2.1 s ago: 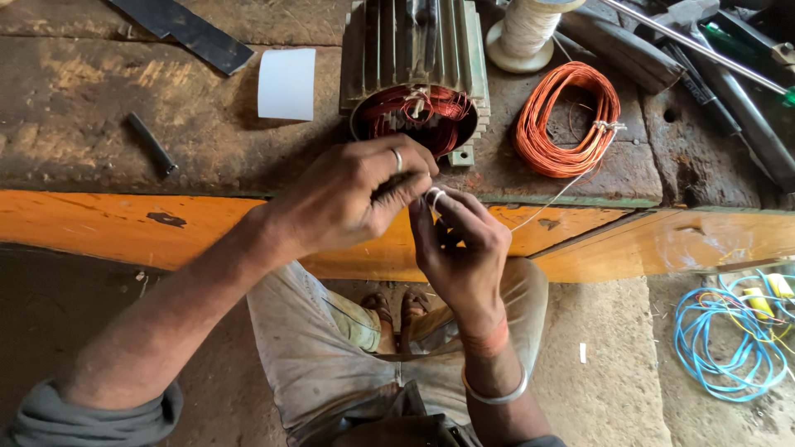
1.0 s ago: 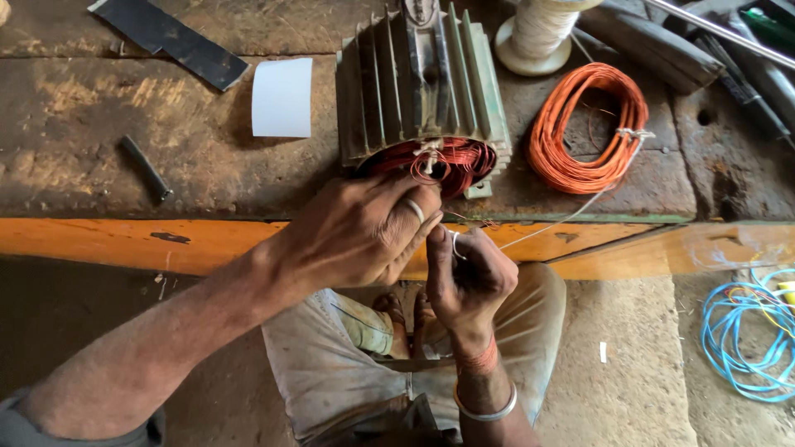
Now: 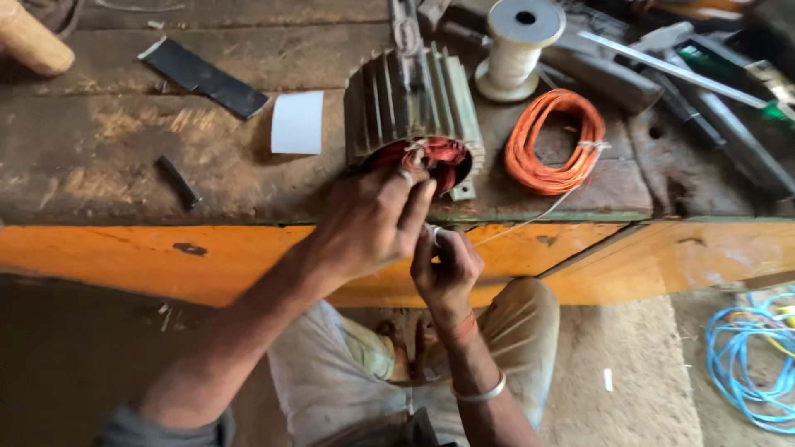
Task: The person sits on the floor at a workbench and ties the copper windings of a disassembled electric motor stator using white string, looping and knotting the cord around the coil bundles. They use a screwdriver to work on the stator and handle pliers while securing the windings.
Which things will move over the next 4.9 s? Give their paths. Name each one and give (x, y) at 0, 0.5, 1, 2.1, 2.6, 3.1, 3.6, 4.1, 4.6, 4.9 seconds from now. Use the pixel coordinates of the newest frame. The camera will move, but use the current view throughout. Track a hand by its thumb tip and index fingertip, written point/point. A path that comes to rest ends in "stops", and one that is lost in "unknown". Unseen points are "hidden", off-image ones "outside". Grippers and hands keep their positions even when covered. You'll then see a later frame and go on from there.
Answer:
white string: (497, 235) (500, 239) (505, 224) (520, 234) (511, 228) (502, 234) (504, 241) (549, 265) (525, 244) (533, 234)
left hand: (428, 183)/(421, 180) (391, 208)/(416, 195) (399, 214)/(414, 206) (416, 243)/(419, 233) (401, 233)/(385, 236) (395, 238)/(382, 223) (414, 235)/(410, 220) (400, 221)/(398, 214) (409, 220)/(420, 223) (411, 228)/(412, 223)
right hand: (423, 224)/(426, 231) (427, 229)/(439, 261) (420, 228)/(429, 254) (429, 228)/(441, 241) (423, 232)/(440, 244) (421, 227)/(436, 248) (443, 244)/(448, 246) (477, 267)/(497, 279) (439, 226)/(439, 211) (462, 263)/(466, 234)

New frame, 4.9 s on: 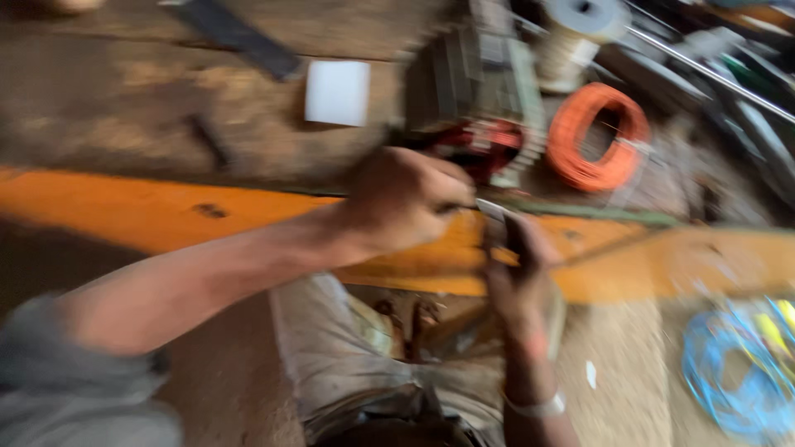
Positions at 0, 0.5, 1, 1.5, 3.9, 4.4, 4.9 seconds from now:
white string: (584, 230) (587, 216) (570, 227) (555, 230) hidden hidden (505, 230)
left hand: (453, 213)/(454, 208) (447, 206)/(445, 196) (448, 200)/(440, 197) (449, 210)/(449, 203) unknown
right hand: (491, 252)/(497, 224) (527, 227)/(529, 187) (490, 206)/(484, 198) (487, 224)/(481, 225) unknown

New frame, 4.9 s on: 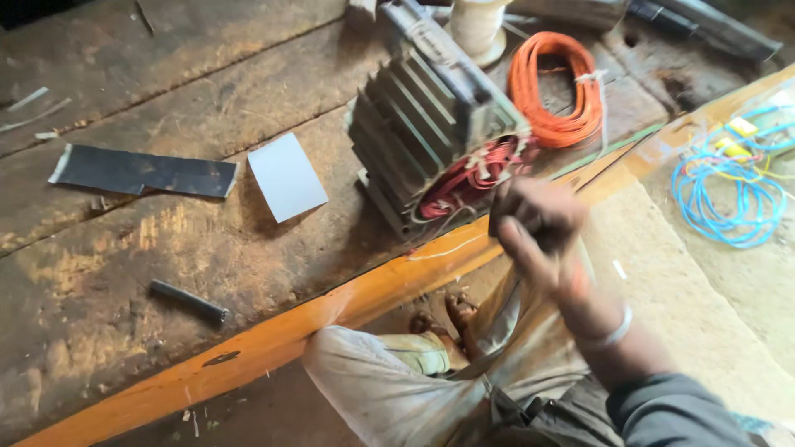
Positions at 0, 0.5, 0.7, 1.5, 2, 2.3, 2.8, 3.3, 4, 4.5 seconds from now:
white string: (460, 245) (460, 245) (460, 245) (460, 245) (561, 206) (613, 161) (520, 243) (515, 242) (463, 223) (508, 201)
metal pliers: hidden outside outside (543, 333) (571, 296) (547, 234) (521, 213) (509, 207) (593, 400) (592, 397)
left hand: (75, 385)/(82, 369) outside outside (433, 211)/(386, 223) (469, 202)/(460, 197) (477, 215)/(463, 206) (477, 217)/(466, 210) (469, 221)/(462, 215) (514, 325)/(510, 322) (352, 280)/(346, 286)
right hand: (504, 230)/(514, 242) (563, 390)/(483, 423) outside (560, 363)/(550, 360) (585, 324)/(565, 317) (587, 269)/(533, 250) (566, 234)/(509, 227) (543, 217)/(533, 224) (598, 412)/(582, 395) (521, 308)/(520, 287)

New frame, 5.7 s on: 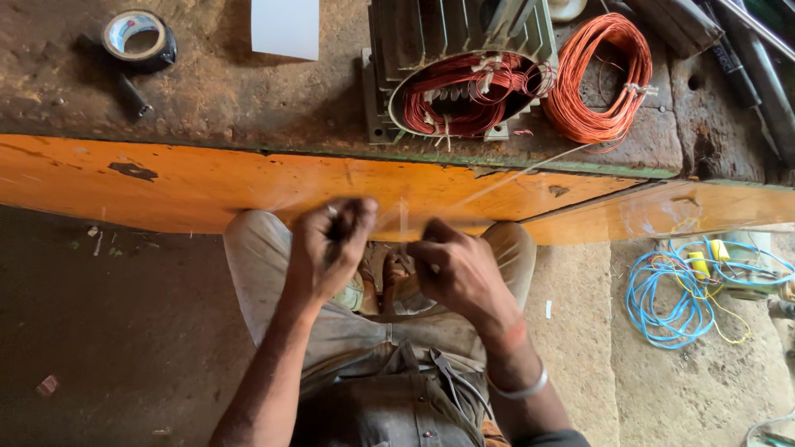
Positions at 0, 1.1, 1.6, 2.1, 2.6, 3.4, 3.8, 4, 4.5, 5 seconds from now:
green finned motor stator with copper windings: (462, 56) (462, 56) (462, 56) outside (301, 43) (499, 16) (535, 31) (535, 31) (535, 31) (473, 10)
white string: (478, 195) (511, 214) (542, 216) (531, 208) (549, 183) (553, 189) (553, 194) (559, 190) (527, 204) (516, 211)
left hand: (369, 210)/(359, 236) (508, 362)/(478, 343) (625, 110)/(556, 22) outside (138, 93)/(192, 118) (436, 114)/(394, 65) (441, 82)/(450, 65) (471, 76)/(477, 58) (624, 53)/outside outside
right hand: (420, 257)/(403, 249) (483, 321)/(468, 298) (538, 277)/(528, 282) (510, 253)/(518, 234) (490, 210)/(491, 188) (426, 126)/(461, 100) (444, 145)/(455, 128) (443, 139)/(457, 121) (486, 241)/(486, 232) (543, 261)/(546, 249)

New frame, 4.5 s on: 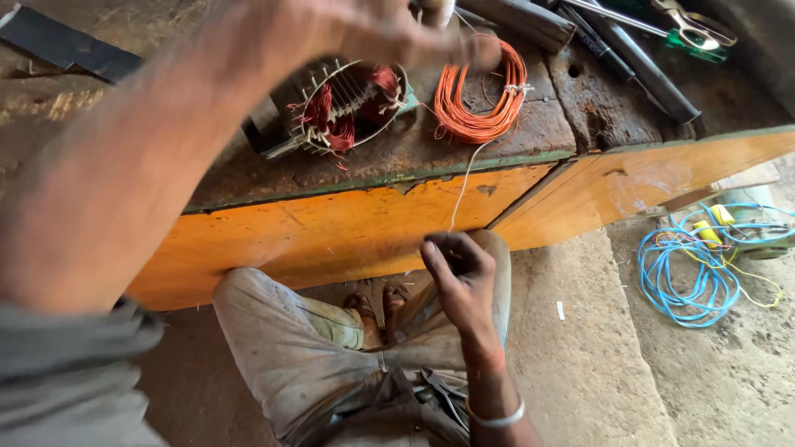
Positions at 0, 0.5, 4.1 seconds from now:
green finned motor stator with copper windings: (348, 81) (286, 60) (315, 30)
green-handled screwdriver: (634, 22) (634, 22) (380, 236)
left hand: (466, 60)/(419, 29) outside/(235, 27) (286, 38)/(274, 43)
right hand: (427, 246)/(427, 239) (494, 255)/(496, 243) (386, 249)/(388, 222)

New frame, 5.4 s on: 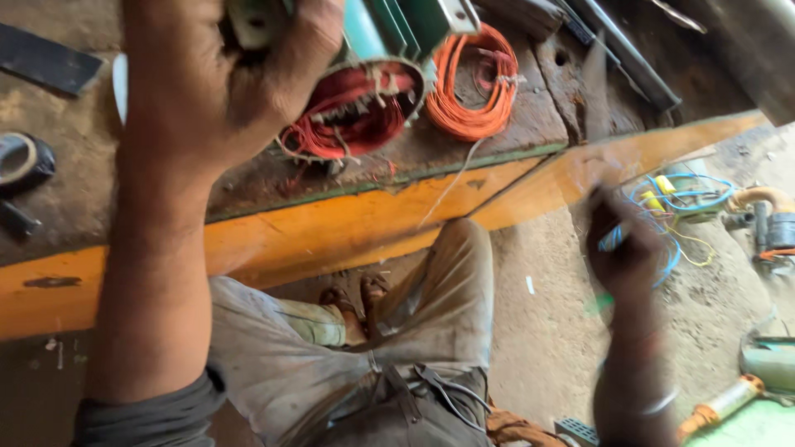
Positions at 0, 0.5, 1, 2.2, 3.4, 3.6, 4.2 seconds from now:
green finned motor stator with copper windings: (360, 56) (324, 71) hidden (360, 95) (339, 96) stops
white string: (445, 192) (445, 192) (446, 190) (472, 195) (450, 212) (450, 227) (435, 250)
green-handled screwdriver: (599, 192) (604, 112) (610, 4) stops
left hand: (306, 31)/(292, 41) (305, 122)/(253, 44) unknown

